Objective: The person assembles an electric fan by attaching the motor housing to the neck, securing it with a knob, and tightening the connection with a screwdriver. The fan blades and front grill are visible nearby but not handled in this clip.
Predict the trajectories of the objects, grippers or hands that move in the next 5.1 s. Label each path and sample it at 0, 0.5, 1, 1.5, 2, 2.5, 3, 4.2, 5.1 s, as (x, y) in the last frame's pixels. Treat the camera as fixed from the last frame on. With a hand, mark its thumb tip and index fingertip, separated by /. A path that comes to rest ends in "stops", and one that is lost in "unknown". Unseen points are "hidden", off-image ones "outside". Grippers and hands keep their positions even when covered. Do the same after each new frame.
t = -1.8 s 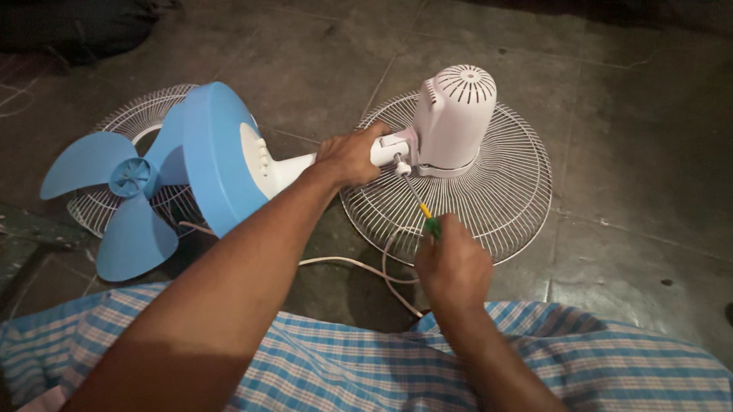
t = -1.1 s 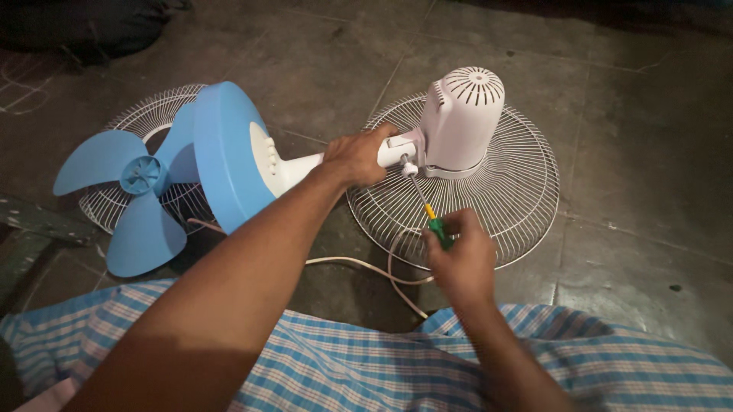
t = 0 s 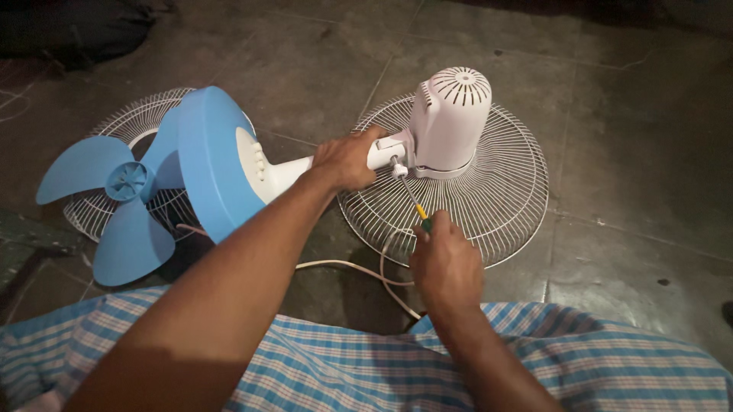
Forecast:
green and yellow screwdriver: (423, 215) (420, 215) (421, 215) (421, 215) (418, 214) (425, 216) (424, 220) (414, 230) (423, 228)
right hand: (421, 235)/(436, 233) (421, 228)/(427, 226) (418, 230)/(433, 232) (420, 226)/(427, 227) (421, 224)/(431, 232) (423, 227)/(438, 218) (431, 224)/(429, 232) (416, 233)/(421, 236) (419, 241)/(433, 234)

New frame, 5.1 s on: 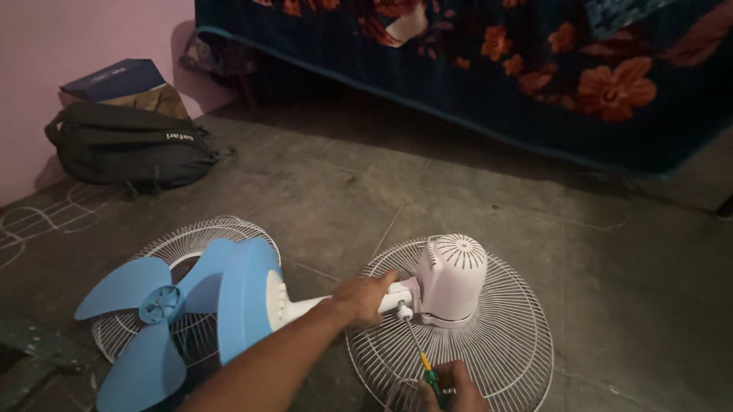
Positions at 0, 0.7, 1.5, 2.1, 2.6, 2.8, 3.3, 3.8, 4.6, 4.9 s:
green and yellow screwdriver: (427, 365) (424, 362) (426, 359) (422, 357) (423, 359) (418, 356) stops
left hand: (373, 321)/(388, 280) (396, 312)/(391, 284) (401, 294)/(391, 281) (395, 285)/(393, 282) (393, 284)/(392, 280) (393, 282)/(392, 280) (393, 285)/(393, 284) stops
right hand: (422, 379)/(437, 373) (426, 383)/(432, 377) (434, 370)/(428, 374) (430, 367)/(428, 374) (418, 377)/(433, 373) (415, 368)/(429, 374) (421, 374)/(434, 367) (427, 359)/(428, 373) (423, 365)/(430, 370) (426, 373)/(435, 366)

